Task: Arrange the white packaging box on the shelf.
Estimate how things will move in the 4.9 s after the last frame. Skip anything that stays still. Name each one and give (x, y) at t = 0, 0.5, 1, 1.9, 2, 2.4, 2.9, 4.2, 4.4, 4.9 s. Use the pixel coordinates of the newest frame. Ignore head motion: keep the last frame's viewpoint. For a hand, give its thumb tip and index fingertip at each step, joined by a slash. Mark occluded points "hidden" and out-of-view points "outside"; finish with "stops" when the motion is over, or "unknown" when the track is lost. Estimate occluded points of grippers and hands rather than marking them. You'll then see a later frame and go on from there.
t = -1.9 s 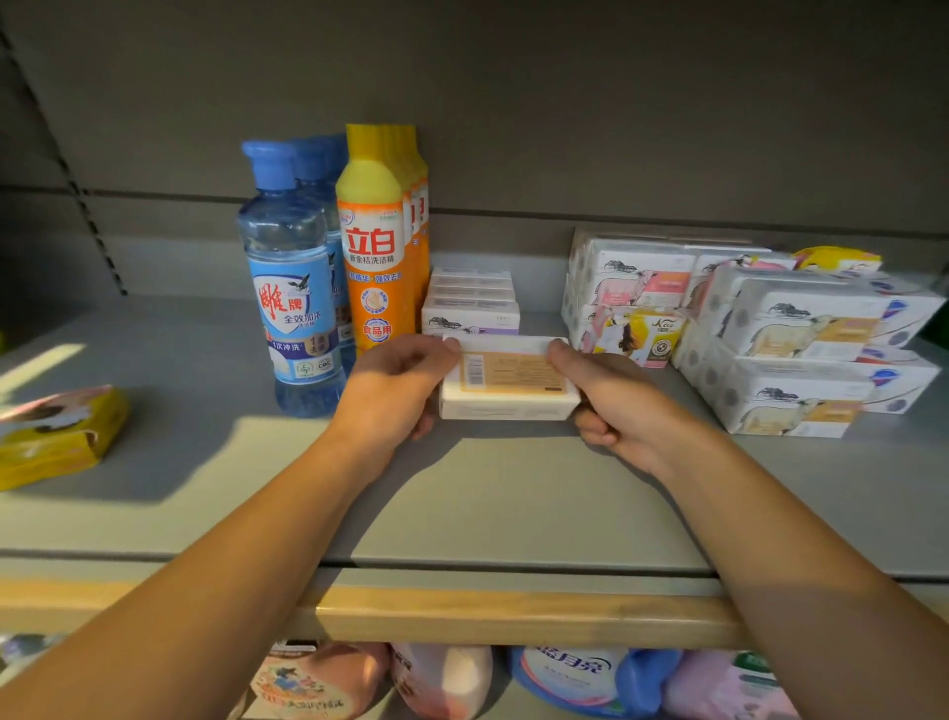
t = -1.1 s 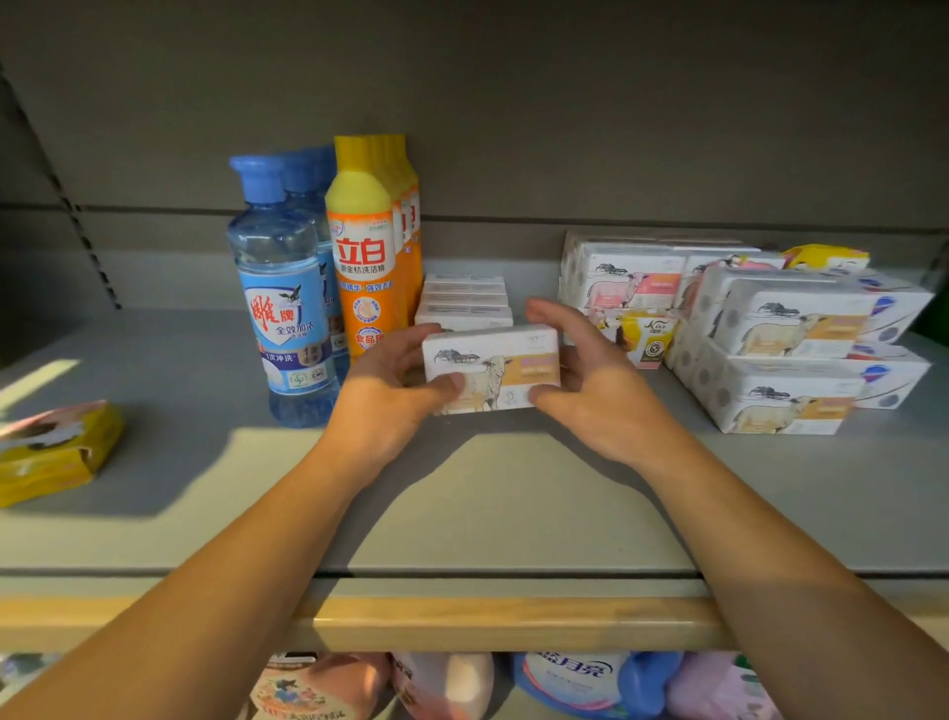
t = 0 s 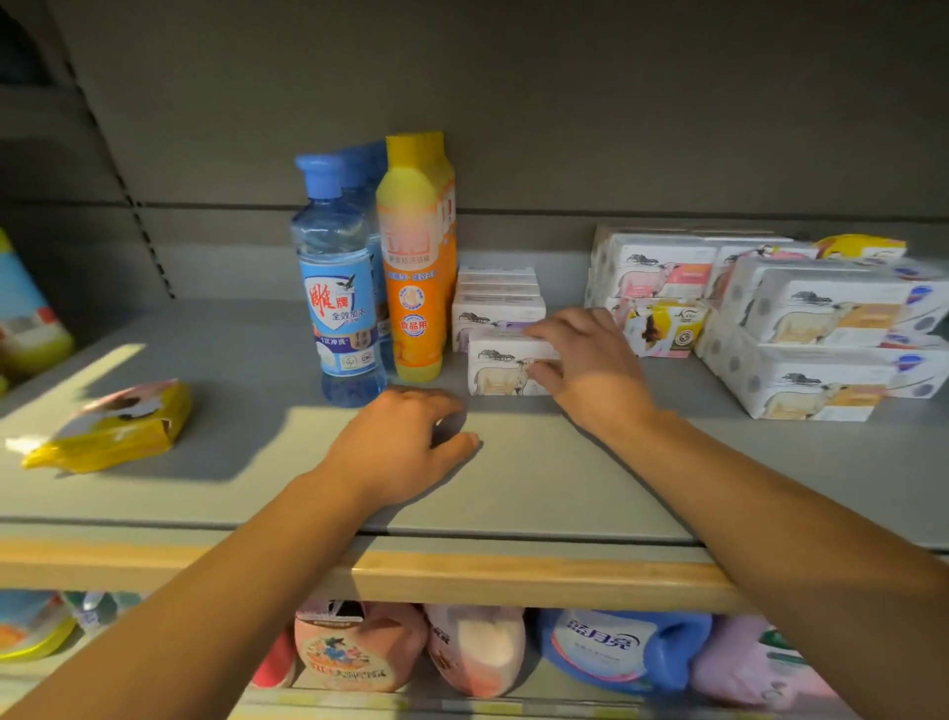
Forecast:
white soap box with orange label: (512, 364) (488, 338) (485, 338) (497, 334) stops
yellow and white soap packet: (661, 328) (661, 328) (661, 328) (629, 332) (625, 335) (566, 370) (512, 374) (519, 361) (522, 356) (519, 375)
left hand: (479, 434)/(447, 438) (476, 432)/(451, 430) (474, 432)/(445, 433) (522, 413)/(512, 385) (522, 412)/(511, 385) (525, 376)/(511, 348) (496, 365)/(489, 352) (492, 351)/(487, 365) (498, 384)/(495, 341) (492, 376)/(485, 336)
right hand: (533, 363)/(531, 326) (510, 343)/(511, 312) (509, 346)/(507, 310) (638, 336)/(618, 304) (636, 339)/(611, 309) (574, 369)/(570, 318) (542, 370)/(533, 341) (556, 361)/(548, 339) (564, 337)/(554, 339) (535, 397)/(539, 314)

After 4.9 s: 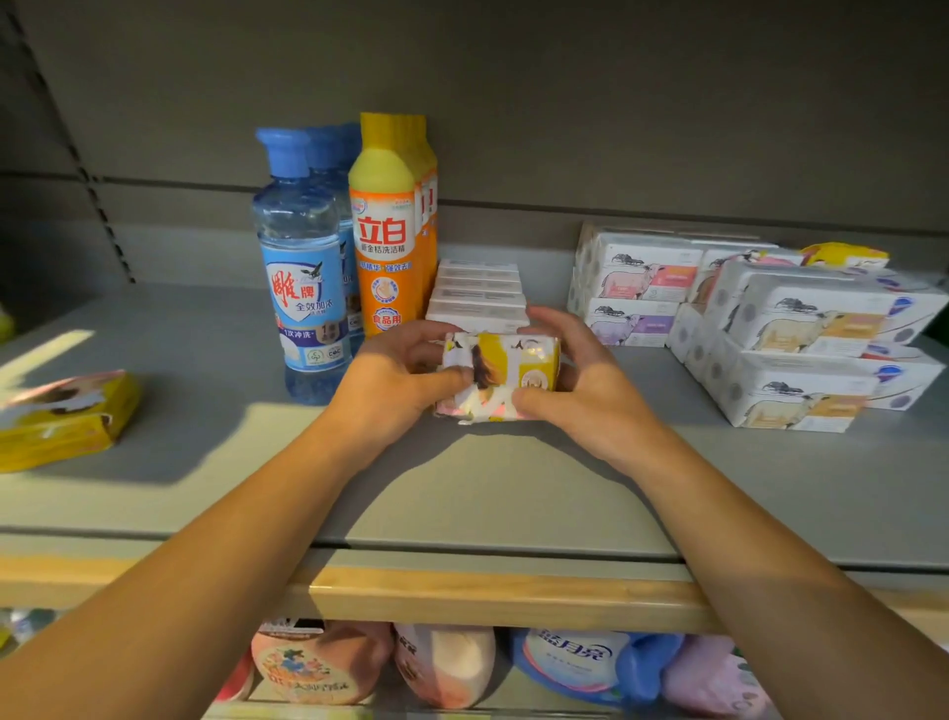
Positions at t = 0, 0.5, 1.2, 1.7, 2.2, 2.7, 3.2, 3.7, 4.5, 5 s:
yellow and white soap packet: (497, 376) (428, 421) (195, 409) (181, 385) (187, 401) stops
white soap box with pink label: (647, 272) (647, 272) (647, 272) (647, 272) (647, 272) (647, 272) (624, 266) (616, 269) (520, 332) (546, 337)
left hand: (468, 377)/(462, 334) (394, 417)/(390, 379) (40, 515)/(51, 522) (10, 537)/(50, 516) (329, 423)/(336, 385) (564, 408)/(543, 388) (559, 412)/(547, 388) (552, 406)/(547, 369) (501, 317)/(509, 309) (534, 361)/(506, 288)
right hand: (512, 400)/(519, 313) (435, 414)/(424, 373) (127, 450)/(194, 377) (139, 411)/(187, 349) (410, 415)/(422, 366) (614, 388)/(624, 353) (616, 281)/(634, 233) (606, 274)/(628, 225) (563, 329)/(565, 290) (587, 304)/(571, 302)

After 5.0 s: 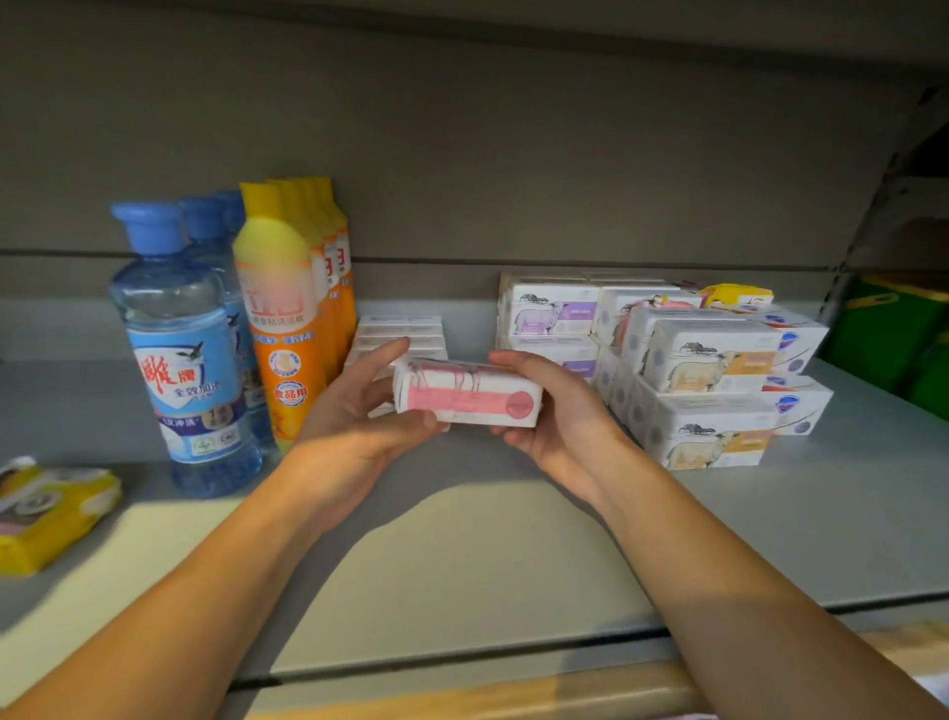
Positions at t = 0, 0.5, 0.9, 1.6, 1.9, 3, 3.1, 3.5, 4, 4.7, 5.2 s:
white soap box with pink label: (469, 393) (454, 380) (463, 373) (453, 406) (429, 420) (389, 419) (388, 420) (384, 421) (392, 421) stops
white soap box with purple label: (553, 312) (553, 312) (553, 312) (553, 312) (553, 312) (553, 312) (553, 312) (553, 312) (553, 312) (532, 303) (450, 383)
left hand: (446, 430)/(418, 350) (409, 375)/(413, 407) (422, 398)/(418, 364) (427, 423)/(415, 358) (392, 449)/(373, 384) (344, 516)/(331, 517) (340, 516)/(327, 519) (340, 514)/(331, 519) (428, 489)/(430, 457) (426, 491)/(407, 487) (398, 430)/(380, 377)
right hand: (500, 362)/(485, 360) (503, 357)/(489, 389) (517, 349)/(495, 361) (463, 431)/(464, 372) (449, 444)/(448, 381) (413, 427)/(403, 383) (415, 427)/(405, 383) (408, 429)/(399, 382) (526, 359)/(537, 316) (522, 322)/(537, 282) (435, 401)/(429, 322)

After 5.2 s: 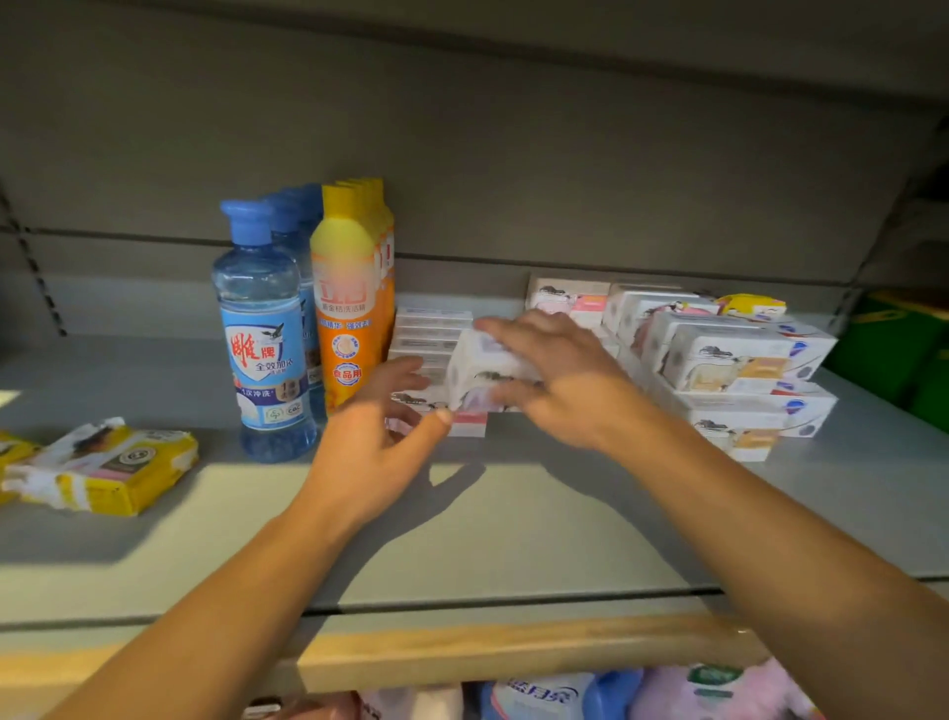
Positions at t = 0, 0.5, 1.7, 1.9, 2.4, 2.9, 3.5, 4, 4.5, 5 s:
white soap box with purple label: (494, 371) (452, 405) (480, 405) (478, 406) (488, 403) (479, 422) (464, 353) (426, 325) (429, 305) (414, 295)
left hand: (451, 409)/(433, 362) (416, 389)/(421, 367) (423, 389)/(425, 428) (422, 386)/(424, 435) (435, 420)/(436, 355) (441, 421)/(429, 353) (430, 477)/(412, 474) (422, 478)/(413, 458) (421, 477)/(419, 447) (417, 474)/(411, 456)
right hand: (481, 386)/(476, 316) (489, 406)/(486, 351) (525, 372)/(509, 403) (523, 372)/(506, 402) (523, 379)/(516, 375) (484, 440)/(484, 368) (480, 363)/(476, 313) (440, 329)/(446, 295) (452, 307)/(448, 270) (450, 297)/(443, 262)

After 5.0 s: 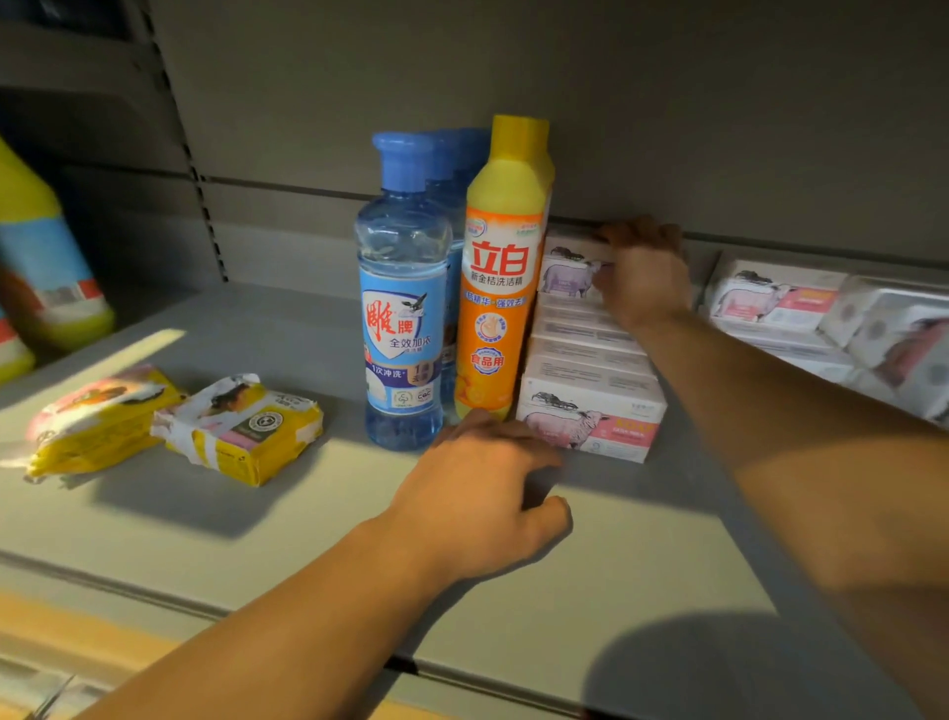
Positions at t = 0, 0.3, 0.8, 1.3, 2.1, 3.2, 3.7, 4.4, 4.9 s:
white soap box with purple label: (581, 270) (603, 274) (622, 284) stops
white soap box with purple label: (801, 355) (801, 355) (746, 371) (779, 441) (642, 457) (634, 475) (624, 435) (624, 457) (636, 456)
left hand: (562, 501)/(551, 472) (557, 501)/(538, 480) (567, 501)/(551, 479) (572, 491)/(566, 470) (561, 433)/(546, 359) (552, 413)/(562, 452) (547, 414)/(551, 420) (563, 437)/(549, 357) (594, 473)/(578, 392)
right hand: (609, 275)/(605, 231) (625, 280)/(634, 254) (736, 362)/(752, 328) (765, 414)/(760, 357) (692, 426)/(685, 365) (722, 412)/(679, 423) (684, 438)/(670, 409) (641, 484)/(687, 354) (635, 478)/(647, 390)

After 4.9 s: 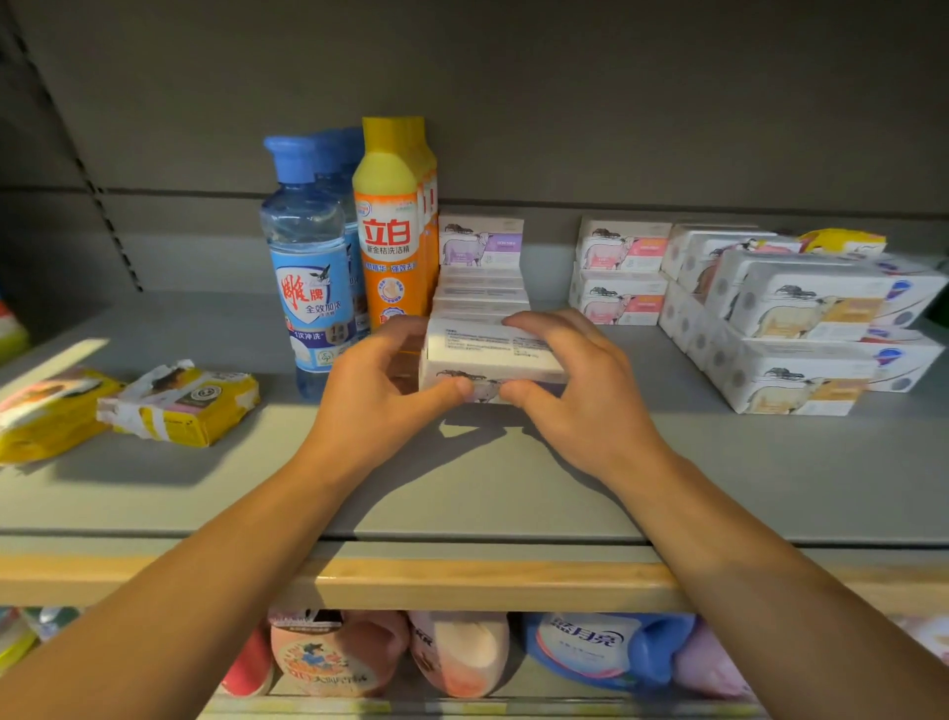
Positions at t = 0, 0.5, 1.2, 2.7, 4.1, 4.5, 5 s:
white soap box with purple label: (492, 358) (494, 280) (456, 244) (488, 229) stops
white soap box with pink label: (620, 300) (620, 300) (620, 300) (592, 307) (497, 337) (578, 229) (575, 256)
left hand: (472, 381)/(454, 324) (466, 416)/(442, 420) (461, 413)/(433, 413) (466, 415)/(439, 417) (469, 395)/(461, 287) (528, 237)/(517, 234) (512, 268)/(523, 271)
right hand: (505, 383)/(506, 318) (512, 295)/(515, 246) (482, 244)/(484, 220) (583, 323)/(602, 283) (533, 318)/(522, 316) (602, 236)/(589, 227) (601, 257)/(587, 268)

